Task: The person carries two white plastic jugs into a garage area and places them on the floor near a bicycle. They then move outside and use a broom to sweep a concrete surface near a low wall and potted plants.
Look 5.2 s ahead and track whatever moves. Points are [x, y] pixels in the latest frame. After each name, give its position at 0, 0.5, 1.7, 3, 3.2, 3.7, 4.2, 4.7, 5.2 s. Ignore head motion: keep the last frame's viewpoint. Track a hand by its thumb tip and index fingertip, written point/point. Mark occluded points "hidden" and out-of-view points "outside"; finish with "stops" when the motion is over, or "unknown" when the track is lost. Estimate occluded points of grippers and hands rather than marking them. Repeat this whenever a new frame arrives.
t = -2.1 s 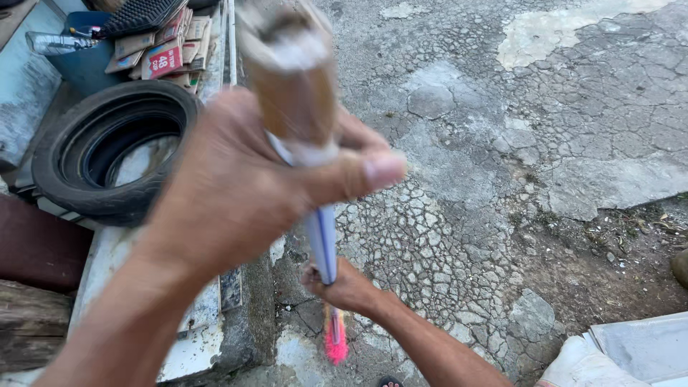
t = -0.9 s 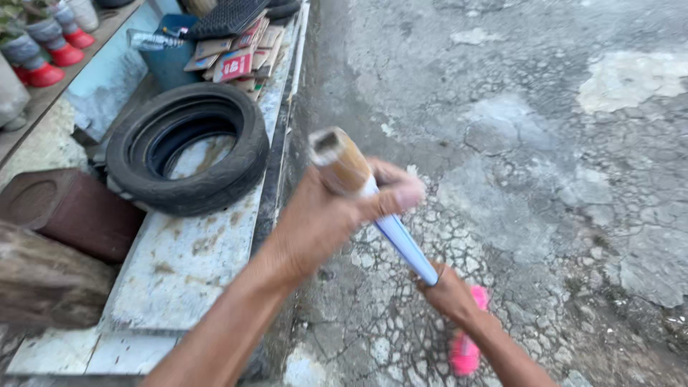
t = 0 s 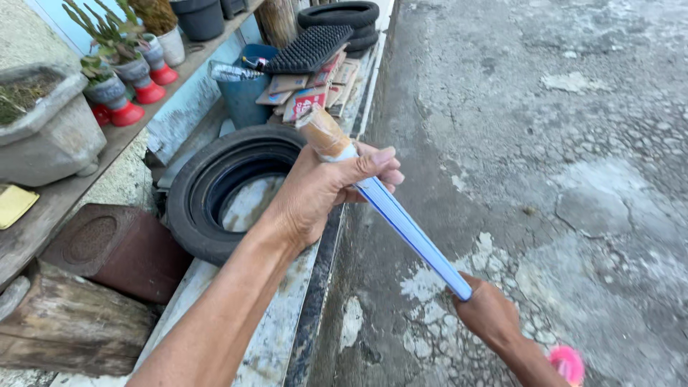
broom with blue striped handle and pink bristles: [454, 284] [433, 99] [409, 3] outside outside outside [387, 11] [403, 27] [399, 16]
left hand: [395, 152]/[392, 161] [439, 12]/[428, 17] outside/[352, 13] outside outside outside outside outside outside
right hand: [451, 289]/[447, 276] [420, 126]/[430, 116] [399, 2]/[400, 5] [397, 21]/[396, 23] [395, 29]/[396, 27] [393, 16]/[394, 17] [385, 51]/[384, 49] [390, 54]/[388, 52] [389, 51]/[389, 47]

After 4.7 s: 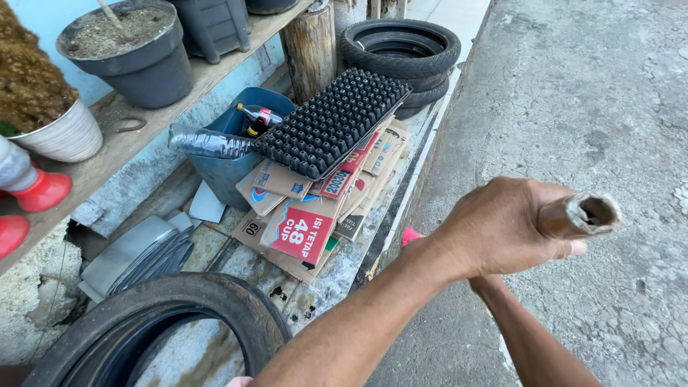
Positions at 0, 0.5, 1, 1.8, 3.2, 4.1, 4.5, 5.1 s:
broom with blue striped handle and pink bristles: [500, 242] [504, 300] outside outside outside [477, 172] [467, 85] outside
left hand: [592, 254]/[576, 238] outside/[682, 279] outside unknown
right hand: [454, 234]/[452, 219] [452, 279]/[456, 260] [446, 382]/[447, 364] outside/[385, 386] [398, 359]/[392, 335] [437, 192]/[433, 184] [437, 133]/[427, 122] [484, 36]/[482, 28]

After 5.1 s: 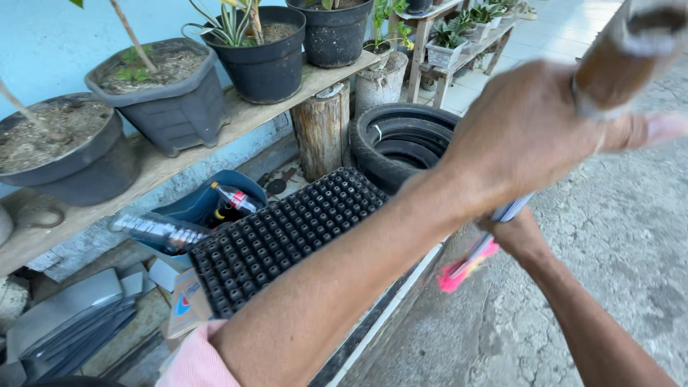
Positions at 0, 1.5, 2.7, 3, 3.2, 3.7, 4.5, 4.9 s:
broom with blue striped handle and pink bristles: [506, 212] [542, 149] [568, 172] [530, 187] [538, 199] [482, 267] [476, 335] outside
left hand: [663, 151]/[568, 164] [658, 72]/[604, 90] [648, 143]/[614, 152] [651, 101]/[606, 119] [653, 155]/[606, 159] [610, 211]/[567, 203] [583, 373]/[540, 342] outside
right hand: [475, 218]/[476, 205] [501, 166]/[501, 155] [543, 174]/[538, 166] [498, 206]/[506, 217] [507, 206]/[511, 213] [457, 270]/[468, 284] [445, 311]/[455, 315] [445, 367]/[451, 371]

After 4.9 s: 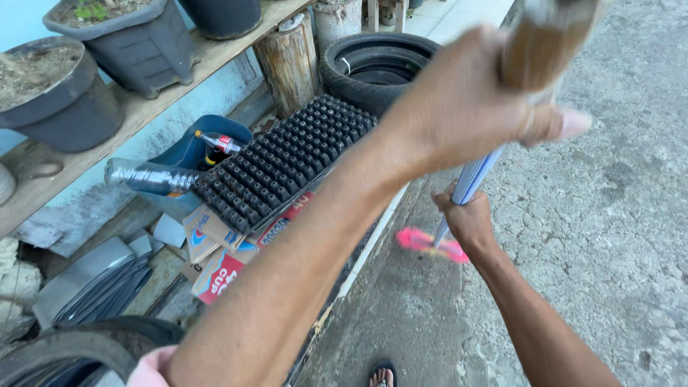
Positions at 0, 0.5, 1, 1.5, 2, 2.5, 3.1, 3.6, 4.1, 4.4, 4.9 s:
broom with blue striped handle and pink bristles: [464, 193] [440, 226] [427, 236] [419, 259] [402, 309] outside outside outside outside outside outside
left hand: [575, 131]/[524, 127] [503, 205]/[475, 196] [490, 243]/[462, 231] [502, 193]/[458, 190] [474, 321]/[433, 315] outside outside unknown
right hand: [435, 195]/[440, 197] [412, 227]/[413, 226] [404, 230]/[413, 211] [397, 252]/[391, 244] [383, 287]/[378, 285] [356, 335]/[356, 323] [347, 364]/[345, 349] outside outside outside outside

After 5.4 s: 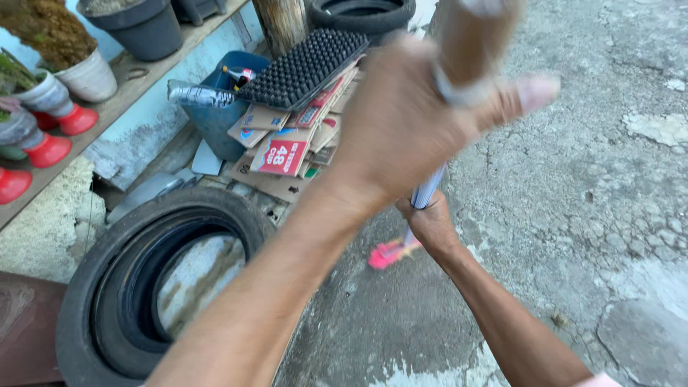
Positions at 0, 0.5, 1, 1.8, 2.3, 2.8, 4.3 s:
broom with blue striped handle and pink bristles: [423, 198] [350, 274] [317, 361] outside outside outside outside
left hand: [563, 113]/[486, 134] [266, 163]/[265, 195] [247, 370]/[255, 347] unknown
right hand: [395, 204]/[395, 194] [356, 256]/[352, 243] [329, 321]/[326, 309] outside outside outside outside

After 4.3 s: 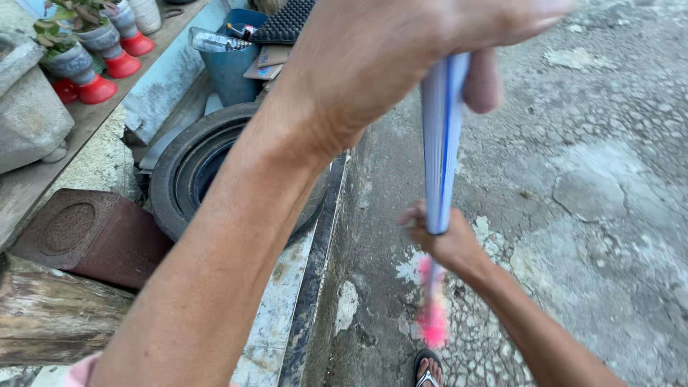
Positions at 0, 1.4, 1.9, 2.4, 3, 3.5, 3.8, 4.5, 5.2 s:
broom with blue striped handle and pink bristles: [436, 221] [450, 53] [446, 21] [421, 24] outside outside outside outside outside
left hand: [508, 54]/[487, 80] outside outside outside outside outside outside outside outside
right hand: [413, 236]/[406, 232] [418, 99]/[414, 87] [439, 71]/[436, 70] [411, 71]/[409, 71] [404, 12]/[403, 10] [462, 43]/[460, 45] [449, 5]/[447, 8] [461, 41]/[459, 44] outside

